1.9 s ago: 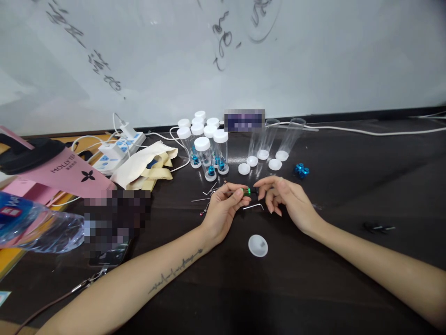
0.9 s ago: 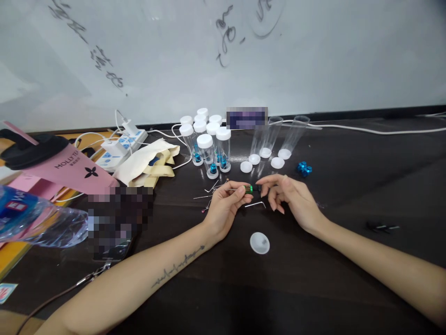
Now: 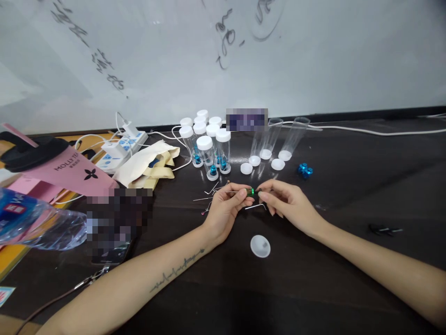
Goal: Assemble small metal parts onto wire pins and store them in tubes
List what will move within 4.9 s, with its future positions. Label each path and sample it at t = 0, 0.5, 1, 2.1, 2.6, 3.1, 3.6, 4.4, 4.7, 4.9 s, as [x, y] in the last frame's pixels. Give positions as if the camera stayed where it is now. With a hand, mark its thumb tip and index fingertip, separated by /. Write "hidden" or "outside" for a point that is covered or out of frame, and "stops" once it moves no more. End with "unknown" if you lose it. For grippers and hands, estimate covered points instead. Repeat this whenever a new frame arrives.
right hand: [259, 193]/[257, 195] [257, 197]/[259, 198] [259, 195]/[262, 206] [258, 195]/[257, 195] [259, 195]/[259, 201] [257, 197]/[260, 199] [257, 196]/[260, 199] [259, 193]/[263, 205] [257, 197]/[259, 197] [257, 198]/[258, 196]

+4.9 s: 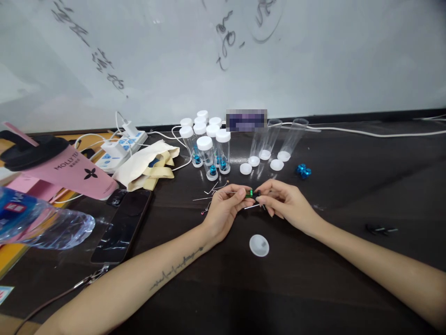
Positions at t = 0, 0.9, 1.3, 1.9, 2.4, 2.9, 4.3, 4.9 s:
right hand: [256, 197]/[258, 196] [257, 197]/[258, 198] [257, 199]/[257, 196] [257, 198]/[259, 200] [256, 200]/[258, 198] [258, 195]/[261, 205] [255, 200]/[254, 189] [256, 199]/[258, 191]

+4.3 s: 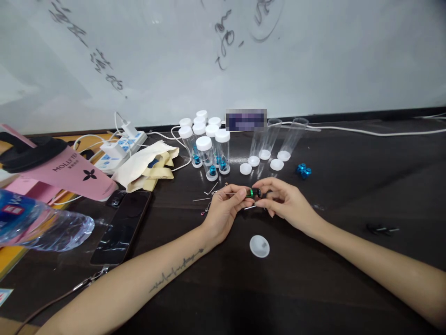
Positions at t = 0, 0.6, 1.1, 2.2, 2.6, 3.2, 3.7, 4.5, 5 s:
right hand: [255, 200]/[254, 189] [256, 199]/[258, 191] [256, 199]/[259, 195] [259, 197]/[258, 195] [258, 197]/[258, 194] [259, 198]/[259, 195] [259, 194]/[258, 198] [259, 192]/[257, 192] [257, 196]/[258, 193]

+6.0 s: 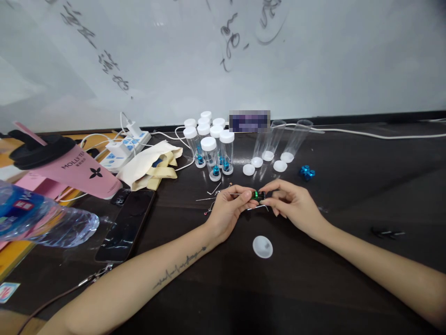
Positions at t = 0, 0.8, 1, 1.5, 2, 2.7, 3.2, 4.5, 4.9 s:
right hand: [261, 200]/[261, 195] [263, 194]/[259, 199] [261, 197]/[259, 190] [263, 195]/[260, 197] [261, 197]/[260, 197] [261, 197]/[259, 196] [267, 191]/[258, 190] stops

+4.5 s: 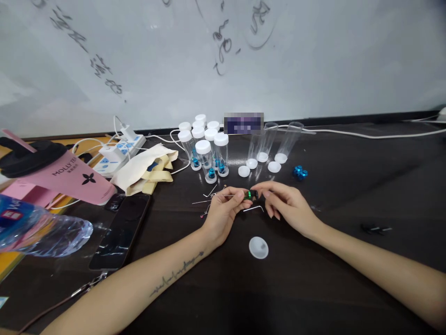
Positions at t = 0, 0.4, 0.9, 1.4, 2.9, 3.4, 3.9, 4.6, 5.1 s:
right hand: [263, 191]/[252, 189] [262, 192]/[251, 190] [256, 200]/[254, 193] [259, 193]/[256, 199] [257, 196]/[255, 201] [256, 200]/[255, 198] [255, 202]/[256, 198] [258, 193]/[259, 207] [261, 189]/[261, 211]

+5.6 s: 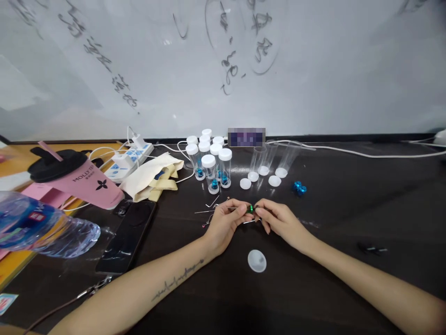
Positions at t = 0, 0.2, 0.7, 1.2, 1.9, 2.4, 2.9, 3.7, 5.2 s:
right hand: [255, 208]/[256, 218] [255, 209]/[254, 214] [255, 211]/[253, 209] [255, 211]/[256, 209] [255, 213]/[254, 206] [254, 211]/[255, 209] [261, 204]/[254, 204] [267, 199]/[254, 206] [269, 199]/[256, 206]

